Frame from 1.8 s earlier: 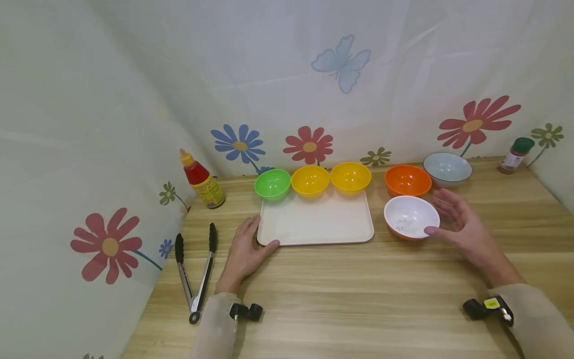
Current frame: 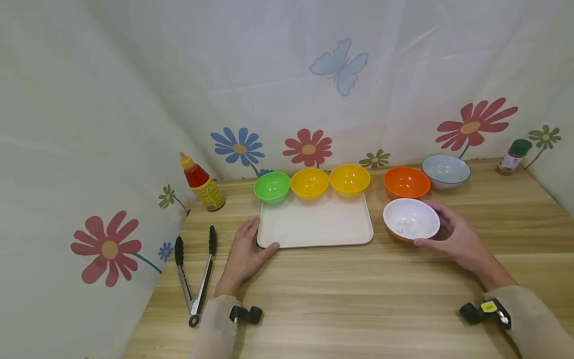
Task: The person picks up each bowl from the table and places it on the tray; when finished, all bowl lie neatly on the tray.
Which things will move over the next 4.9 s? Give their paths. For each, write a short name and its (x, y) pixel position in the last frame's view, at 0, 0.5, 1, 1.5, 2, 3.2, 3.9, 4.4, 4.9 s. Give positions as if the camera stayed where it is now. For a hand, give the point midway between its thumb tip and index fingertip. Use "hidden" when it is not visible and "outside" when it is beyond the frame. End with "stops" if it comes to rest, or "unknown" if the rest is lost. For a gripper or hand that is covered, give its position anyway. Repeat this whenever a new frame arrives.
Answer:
white bowl with red-orange outside: (412, 220) (408, 216) (381, 202) (336, 192) (307, 193) (277, 213) (275, 220) stops
right hand: (408, 219) (407, 213) (379, 202) (337, 192) (308, 191) (278, 211) (275, 219) (277, 217) (279, 215)

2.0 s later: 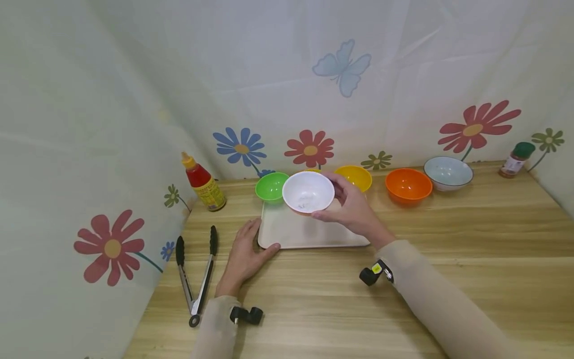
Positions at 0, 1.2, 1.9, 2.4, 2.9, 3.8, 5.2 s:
white bowl with red-orange outside: (309, 193) (278, 214) (276, 221) stops
right hand: (310, 192) (279, 212) (276, 219) (278, 217) (280, 215) (306, 196) (471, 149)

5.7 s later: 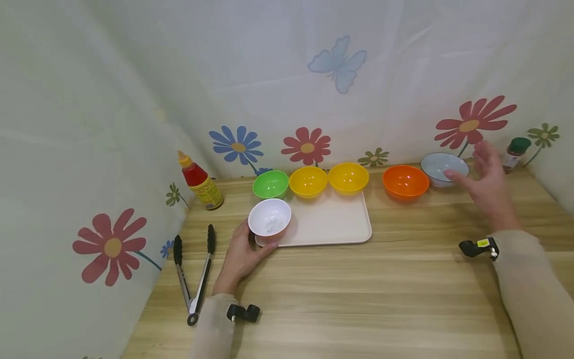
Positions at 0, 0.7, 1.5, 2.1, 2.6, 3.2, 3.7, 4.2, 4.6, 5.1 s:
light blue bowl with dark rim: (444, 170) (444, 170) (446, 168) (450, 168) (450, 163) (447, 140) (424, 138) (392, 149) (364, 156) (335, 179)
right hand: (453, 156) (445, 166) (440, 168) (443, 167) (445, 162) (442, 141) (418, 139) (387, 151) (362, 159) (334, 180)

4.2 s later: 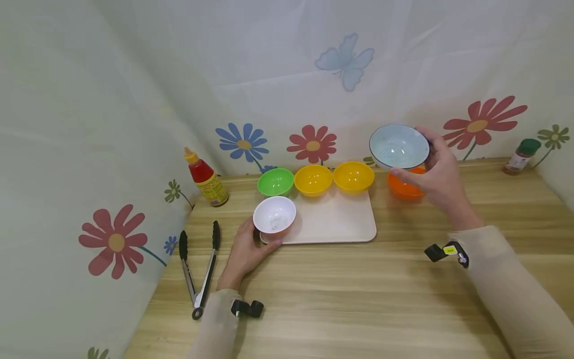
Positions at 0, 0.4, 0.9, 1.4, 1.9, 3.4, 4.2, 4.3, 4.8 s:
light blue bowl with dark rim: (399, 148) (371, 155) (342, 178) (331, 195) (324, 210) (318, 216) stops
right hand: (394, 150) (368, 158) (340, 179) (329, 195) (322, 206) (319, 212) (326, 198) (329, 191) (368, 157)

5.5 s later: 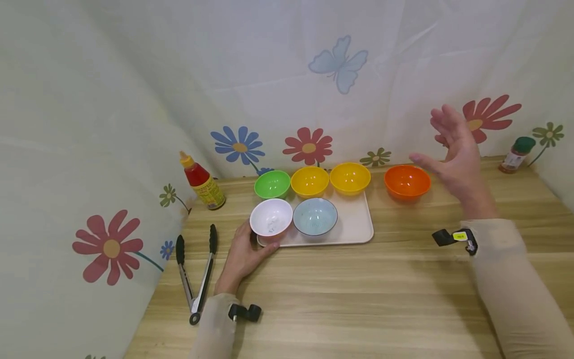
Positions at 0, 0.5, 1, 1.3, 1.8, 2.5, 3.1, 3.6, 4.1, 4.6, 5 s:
orange plastic bowl: (407, 182) (407, 182) (407, 182) (407, 182) (407, 182) (408, 182) (411, 177) (409, 172) (405, 166) (388, 176) (375, 190)
right hand: (415, 131) (428, 139) (417, 156) (410, 164) (403, 174) (400, 178) (402, 173) (401, 168) (398, 164) (382, 175) (370, 188)

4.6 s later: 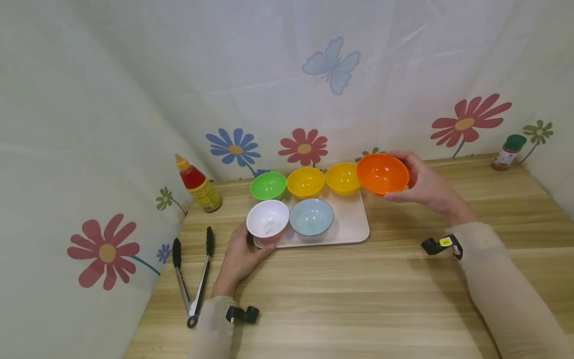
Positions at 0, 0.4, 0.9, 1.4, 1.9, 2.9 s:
orange plastic bowl: (383, 175) (371, 189) (360, 205) (357, 212) (356, 214) (354, 217)
right hand: (377, 175) (365, 188) (356, 203) (353, 209) stops

